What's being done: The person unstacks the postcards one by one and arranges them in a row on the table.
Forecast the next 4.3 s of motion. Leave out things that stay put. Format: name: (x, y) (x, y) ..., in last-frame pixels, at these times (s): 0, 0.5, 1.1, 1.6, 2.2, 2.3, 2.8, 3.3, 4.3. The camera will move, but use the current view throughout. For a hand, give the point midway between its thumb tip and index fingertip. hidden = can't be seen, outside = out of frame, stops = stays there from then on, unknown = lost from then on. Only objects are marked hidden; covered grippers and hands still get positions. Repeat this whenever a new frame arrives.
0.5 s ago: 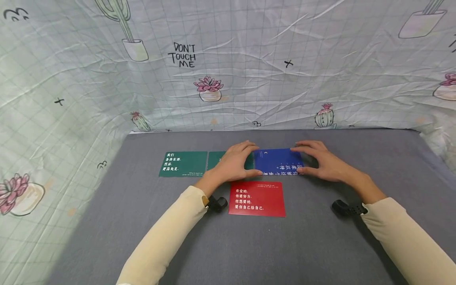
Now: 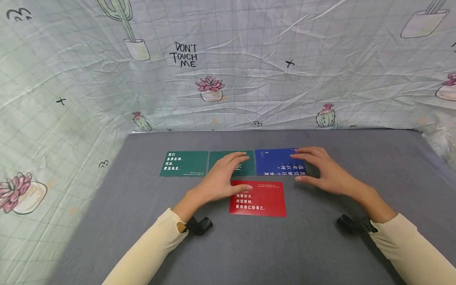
red postcard with white text: (258, 199) (258, 199) (258, 199) (258, 198) (258, 197) (258, 197) (258, 196) (259, 197) (274, 184)
left hand: (249, 173) (241, 189) (238, 197) (239, 198) (239, 197) (239, 197) (241, 197) (242, 198) (256, 185)
right hand: (294, 170) (288, 187) (279, 198) (277, 197) (276, 199) (275, 198) (276, 198) (275, 200) (290, 190)

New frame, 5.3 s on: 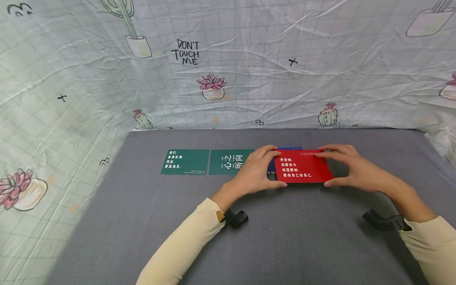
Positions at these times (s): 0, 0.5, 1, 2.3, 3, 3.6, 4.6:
red postcard with white text: (303, 166) (315, 163) (327, 159) (333, 159) (332, 160) hidden (333, 160)
left hand: (282, 169) (294, 165) (306, 161) (312, 161) unknown
right hand: (319, 171) (333, 168) (344, 163) (349, 164) (350, 165) unknown

